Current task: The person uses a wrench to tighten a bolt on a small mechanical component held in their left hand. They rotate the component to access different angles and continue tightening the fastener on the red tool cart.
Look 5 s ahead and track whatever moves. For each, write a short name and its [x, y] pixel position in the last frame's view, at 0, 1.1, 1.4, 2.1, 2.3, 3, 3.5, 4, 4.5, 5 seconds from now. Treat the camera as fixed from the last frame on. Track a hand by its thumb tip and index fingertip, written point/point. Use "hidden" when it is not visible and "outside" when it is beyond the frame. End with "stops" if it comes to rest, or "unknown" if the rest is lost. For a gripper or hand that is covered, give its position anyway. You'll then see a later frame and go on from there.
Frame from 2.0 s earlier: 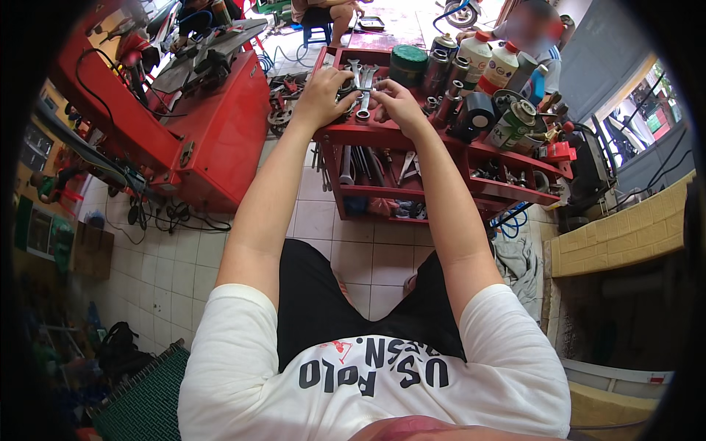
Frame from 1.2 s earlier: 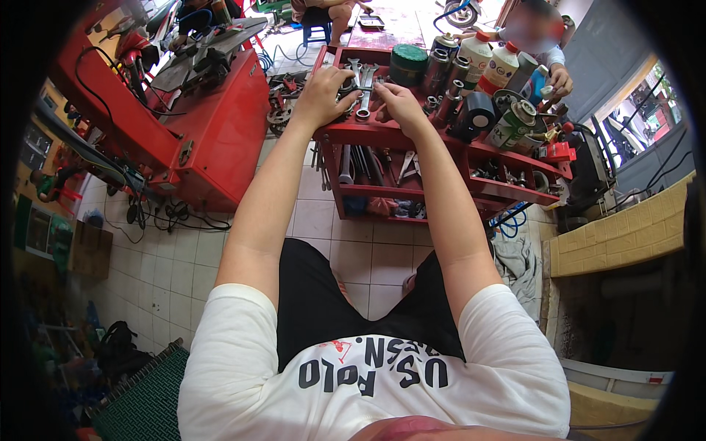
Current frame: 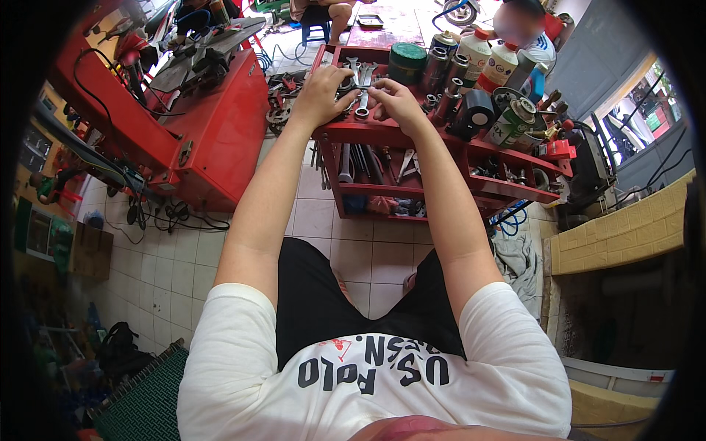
right hand: [371, 86]/[368, 93] [372, 84]/[370, 93] [372, 86]/[368, 94] [374, 85]/[369, 93] [374, 84]/[369, 93] [372, 86]/[369, 93] [371, 88]/[368, 93] [366, 145]/[363, 146] [384, 391]/[336, 394] [537, 268]/[436, 223]

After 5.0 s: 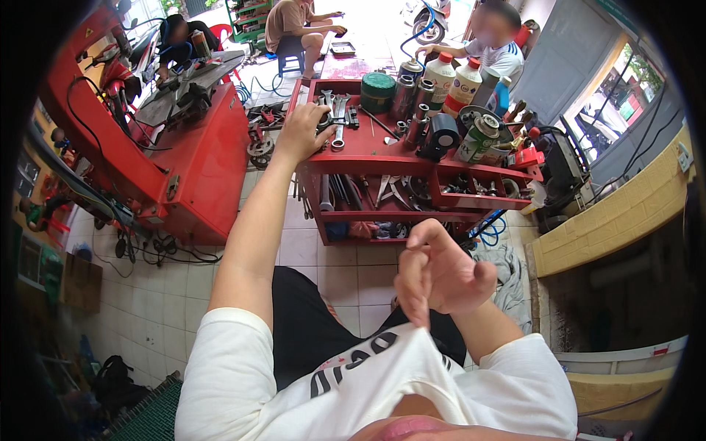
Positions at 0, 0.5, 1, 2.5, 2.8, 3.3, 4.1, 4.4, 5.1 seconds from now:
left hand: [334, 127]/[329, 109] [336, 126]/[329, 108] [333, 128]/[326, 110] [334, 128]/[327, 110] [335, 131]/[329, 112] [340, 135]/[325, 104] [340, 141]/[327, 111] stops
right hand: [498, 265]/[405, 238] [369, 132]/[373, 122] [345, 132]/[346, 122] [344, 127]/[343, 127] [344, 127]/[344, 128] [348, 122]/[345, 130] [355, 125]/[354, 126] [354, 126]/[353, 128] [353, 123]/[350, 131]

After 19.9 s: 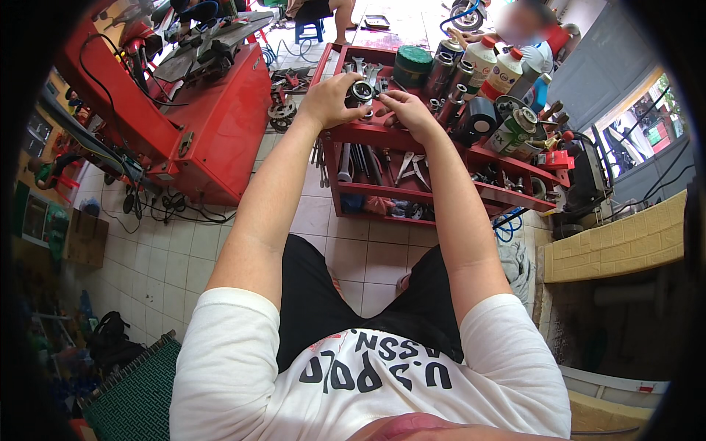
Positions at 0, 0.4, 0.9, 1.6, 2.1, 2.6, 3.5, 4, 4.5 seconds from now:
round black metal component: [361, 94] [360, 94] [363, 93] [365, 93] [365, 93] [362, 91] [376, 90] [390, 88] [388, 90]
left hand: [369, 107]/[360, 78] [367, 109]/[360, 80] [368, 110]/[363, 78] [370, 112]/[367, 78] [368, 111]/[367, 77] [365, 106]/[361, 74] [384, 97]/[372, 72] [367, 78]/[370, 88] [367, 76]/[372, 84]
right hand: [381, 96]/[377, 100] [381, 97]/[376, 101] [384, 92]/[379, 100] [386, 88]/[382, 107] [387, 88]/[382, 108] [376, 101]/[378, 105] [367, 112]/[380, 110] [375, 106]/[387, 106] [373, 108]/[387, 97]

